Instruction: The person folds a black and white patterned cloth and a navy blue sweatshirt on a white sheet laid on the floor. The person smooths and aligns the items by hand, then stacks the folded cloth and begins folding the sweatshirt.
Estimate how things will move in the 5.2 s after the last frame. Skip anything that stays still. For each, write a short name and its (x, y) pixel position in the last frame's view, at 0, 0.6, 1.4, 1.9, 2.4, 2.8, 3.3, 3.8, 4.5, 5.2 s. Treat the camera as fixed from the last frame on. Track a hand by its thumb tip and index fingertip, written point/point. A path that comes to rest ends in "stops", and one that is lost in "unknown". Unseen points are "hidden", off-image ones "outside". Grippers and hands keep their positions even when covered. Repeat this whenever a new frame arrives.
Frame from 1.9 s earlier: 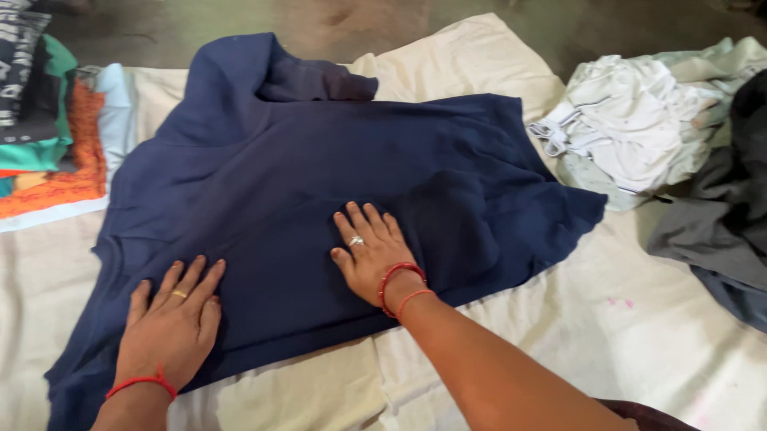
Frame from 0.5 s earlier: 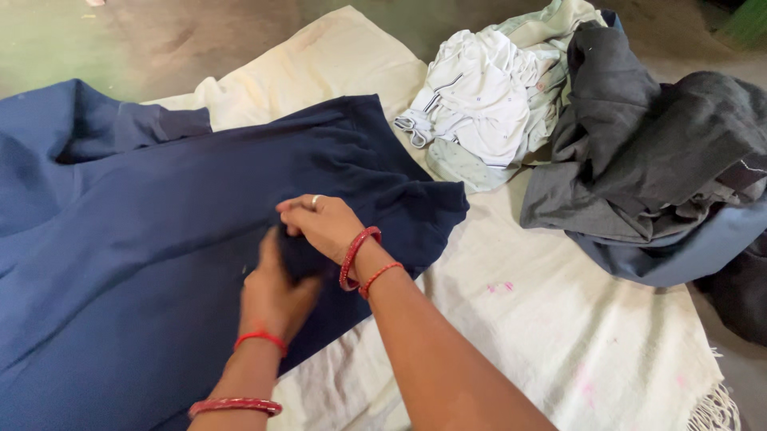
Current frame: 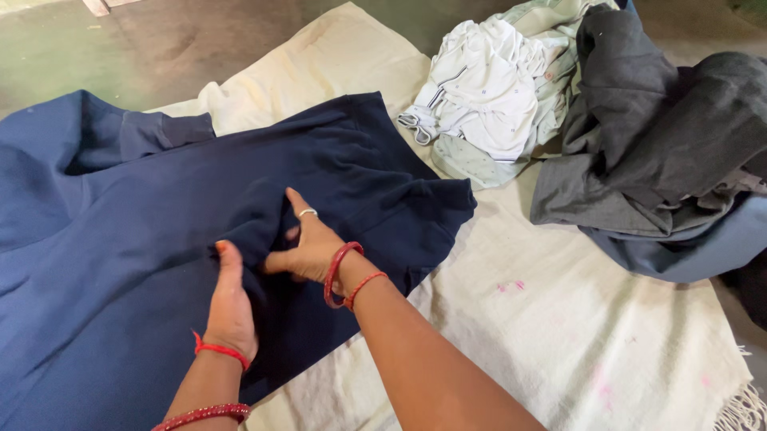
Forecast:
navy blue sweatshirt: (168, 251) (172, 257) (179, 255) (180, 259) (183, 266) stops
left hand: (224, 242)/(260, 237) (332, 292)/(319, 244) (357, 300)/(334, 262) (343, 288)/(334, 253) (335, 290)/(317, 248) (346, 254)/(336, 218) (349, 262)/(337, 228) (189, 323)/(184, 281) (139, 364)/(129, 324) outside/(20, 411)
right hand: (271, 271)/(295, 200) (338, 185)/(326, 189) (356, 212)/(351, 196) (384, 219)/(389, 196) (351, 227)/(362, 196) (353, 224)/(364, 194) (372, 212)/(385, 182) (310, 249)/(325, 213) (153, 355)/(146, 316) (153, 356)/(147, 316)

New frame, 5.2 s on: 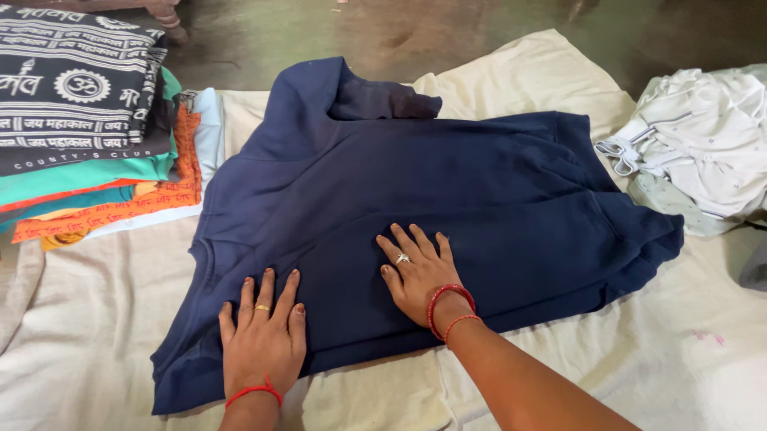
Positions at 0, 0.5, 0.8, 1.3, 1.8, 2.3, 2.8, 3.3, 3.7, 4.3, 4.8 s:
navy blue sweatshirt: (378, 221) (378, 221) (378, 221) (392, 213) (403, 214) (392, 212) (392, 231) (387, 243) (389, 245) (392, 244) (394, 250)
left hand: (299, 307)/(292, 272) (298, 308)/(291, 273) (303, 306)/(295, 271) (282, 181)/(264, 165) (258, 155)/(230, 125) (235, 146)/(225, 124) (211, 233)/(209, 221) (228, 215)/(232, 193) (308, 231)/(295, 196) (403, 209)/(405, 202) (398, 208)/(395, 198)
right hand: (388, 268)/(384, 236) (386, 268)/(382, 235) (389, 269)/(385, 237) (386, 165)/(388, 147) (400, 149)/(389, 106) (410, 135)/(409, 119) (442, 192)/(422, 179) (398, 195)/(395, 189) (404, 211)/(414, 185) (431, 215)/(432, 190) (498, 183)/(486, 173)

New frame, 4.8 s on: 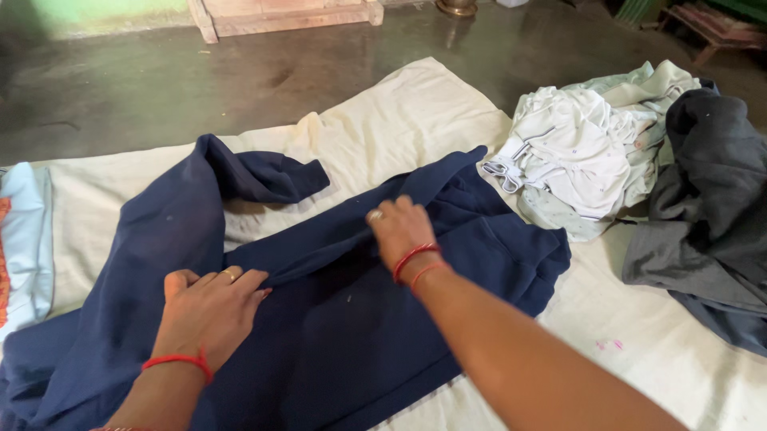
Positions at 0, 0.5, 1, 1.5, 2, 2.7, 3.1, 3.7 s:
navy blue sweatshirt: (288, 323) (289, 325) (290, 325) (300, 314) (296, 307) (322, 288) (327, 286) (331, 284)
left hand: (263, 289)/(261, 275) (275, 306)/(288, 280) (366, 306)/(365, 240) (366, 298)/(365, 270) (360, 304)/(363, 272) (431, 238)/(426, 204) (437, 254)/(439, 227) (437, 262)/(441, 235)
right hand: (385, 230)/(371, 221) (443, 201)/(429, 191) (449, 231)/(436, 231) (362, 265)/(351, 237) (449, 202)/(443, 186) (477, 180)/(481, 167) (489, 211)/(470, 198) (456, 182)/(465, 164)

